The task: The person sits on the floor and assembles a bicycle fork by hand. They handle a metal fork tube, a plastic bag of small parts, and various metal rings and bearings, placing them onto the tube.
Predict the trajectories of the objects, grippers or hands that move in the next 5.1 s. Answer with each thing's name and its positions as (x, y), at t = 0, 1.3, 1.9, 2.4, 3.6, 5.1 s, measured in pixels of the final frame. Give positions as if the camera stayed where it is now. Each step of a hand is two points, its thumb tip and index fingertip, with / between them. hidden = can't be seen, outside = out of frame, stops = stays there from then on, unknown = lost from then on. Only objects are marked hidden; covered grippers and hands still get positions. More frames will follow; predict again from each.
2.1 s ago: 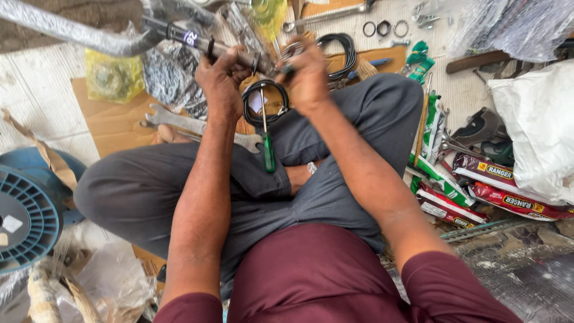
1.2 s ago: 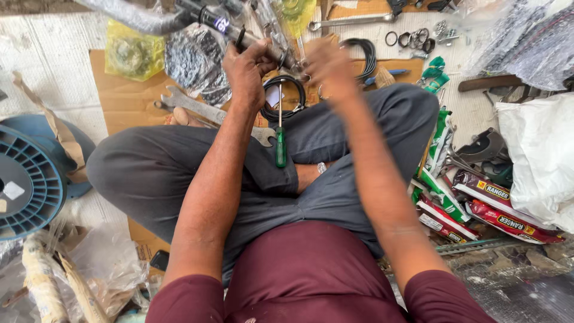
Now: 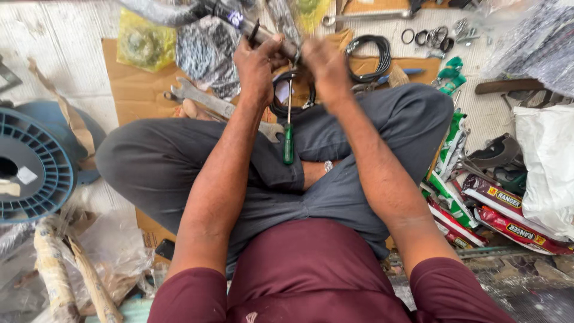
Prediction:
black threaded bearing cup: (297, 56) (300, 62) (304, 62) (308, 58) (314, 58) hidden
left hand: (276, 38)/(268, 36) (276, 40)/(269, 38) (278, 42)/(270, 35) (278, 36)/(270, 32) (281, 37)/(273, 33) (253, 20)/(271, 19)
right hand: (303, 53)/(306, 38) (307, 49)/(308, 43) (317, 54)/(318, 48) (318, 58)/(318, 44) (322, 50)/(317, 43) (265, 109)/(261, 103)

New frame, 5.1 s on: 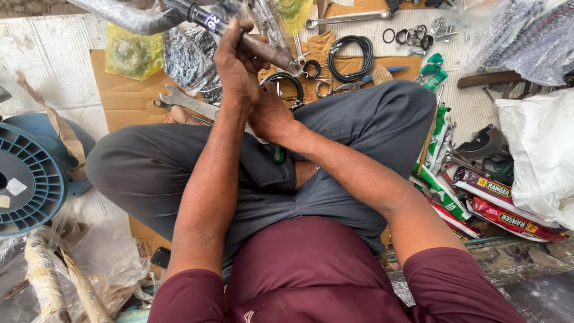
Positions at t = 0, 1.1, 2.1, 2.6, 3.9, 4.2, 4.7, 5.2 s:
bicycle fork with wrapped legs: (190, 11) (190, 16) (207, 26) (193, 6) (207, 18) (209, 17) (210, 9) (212, 14)
black bearing race ring: (239, 38) hidden hidden hidden (347, 48) (344, 41) (339, 27) (332, 10)
left hand: (229, 27)/(247, 26) (222, 28)/(243, 28) (239, 32)/(258, 24) (215, 24)/(249, 20) (274, 57)/(277, 58) (272, 67)/(276, 57) (233, 37)/(226, 16) (214, 28)/outside
right hand: (249, 114)/(245, 108) (242, 117)/(243, 117) (231, 39)/(237, 31) (275, 68)/(279, 44) (228, 38)/(230, 12) (335, 41)/(340, 29) (335, 37)/(340, 34) (342, 4)/(346, 2)

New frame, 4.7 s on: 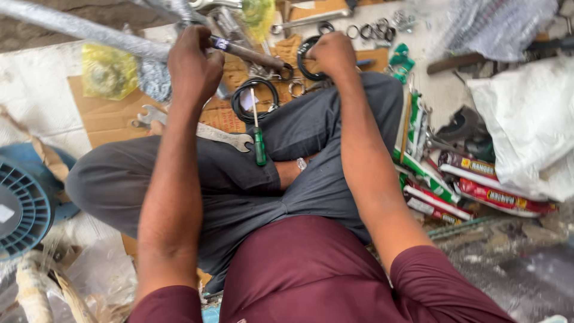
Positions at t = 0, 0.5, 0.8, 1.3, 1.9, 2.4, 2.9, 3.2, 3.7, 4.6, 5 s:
bicycle fork with wrapped legs: (193, 31) (196, 36) (200, 27) (205, 27) (197, 9) (195, 3) (194, 9) (196, 8) outside (228, 32) (230, 34)
black bearing race ring: (313, 39) (304, 24) (312, 16) (322, 36) (303, 45) (290, 50) (326, 32) (311, 29) (274, 18) hidden hidden
left hand: (217, 56)/(209, 37) (198, 49)/(185, 14) (205, 38)/outside (206, 37)/outside (194, 21)/(178, 3) (193, 16)/outside (193, 15)/outside (196, 15)/(177, 0) (183, 7)/outside (231, 42)/outside (232, 44)/(210, 4)
right hand: (313, 50)/(318, 47) (313, 19)/(317, 16) (325, 5)/(319, 3) (311, 27)/(320, 9) (300, 51)/(301, 34) (292, 58)/(295, 52) (333, 31)/(333, 19) (320, 24)/(318, 14) (286, 16)/(291, 0) (241, 46)/(243, 45) (243, 48)/(241, 25)

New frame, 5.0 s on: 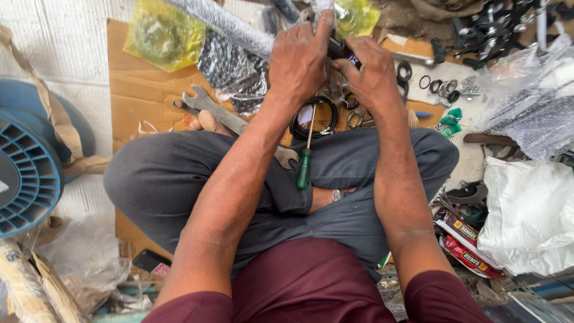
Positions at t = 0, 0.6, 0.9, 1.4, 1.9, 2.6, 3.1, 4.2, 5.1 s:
bicycle fork with wrapped legs: (327, 43) (298, 46) (285, 51) (260, 60) (314, 168) (473, 227) (459, 266) outside (541, 105)
large flat open-ended spanner: (237, 124) (237, 124) (237, 124) (237, 124) (241, 113) (475, 173) outside outside outside
black bearing race ring: hidden hidden hidden hidden hidden hidden (468, 266) hidden outside
left hand: (323, 52)/(324, 5) (285, 48)/(291, 26) (247, 47)/(249, 34) (187, 52)/(184, 48) (342, 132)/(314, 120) (484, 237)/(505, 215) (455, 269)/(468, 272) (553, 144)/(536, 96) (516, 145)/(518, 94)
right hand: (334, 62)/(345, 39) (316, 86)/(325, 61) (348, 199)/(355, 194) (428, 182)/(434, 180) (273, 148)/(274, 130) (466, 246)/(459, 224) (532, 320)/outside outside outside

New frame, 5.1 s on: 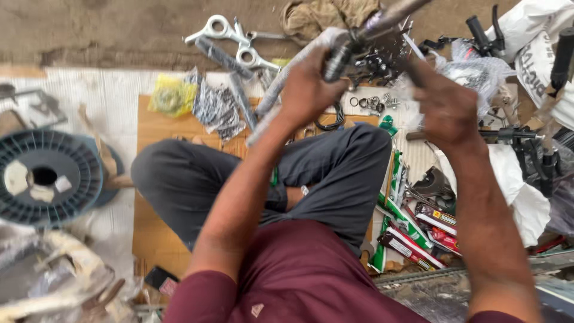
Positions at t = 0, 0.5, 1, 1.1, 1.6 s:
bicycle fork with wrapped legs: (343, 52) (287, 52) (290, 58) (280, 51) (269, 10)
large flat open-ended spanner: (414, 72) (383, 51) (363, 75) (374, 54) (351, 21)
black bearing race ring: (356, 38) (299, 41) (305, 52) (292, 44) (281, 6)
left hand: (348, 79)/(331, 52) (271, 66)/(283, 51) (266, 72)/(281, 55) (262, 64)/(273, 45) (251, 26)/(260, 9)
right hand: (422, 88)/(429, 59) (378, 53)/(376, 23) (367, 68)/(361, 38) (368, 68)/(366, 39) (362, 18)/(360, 5)

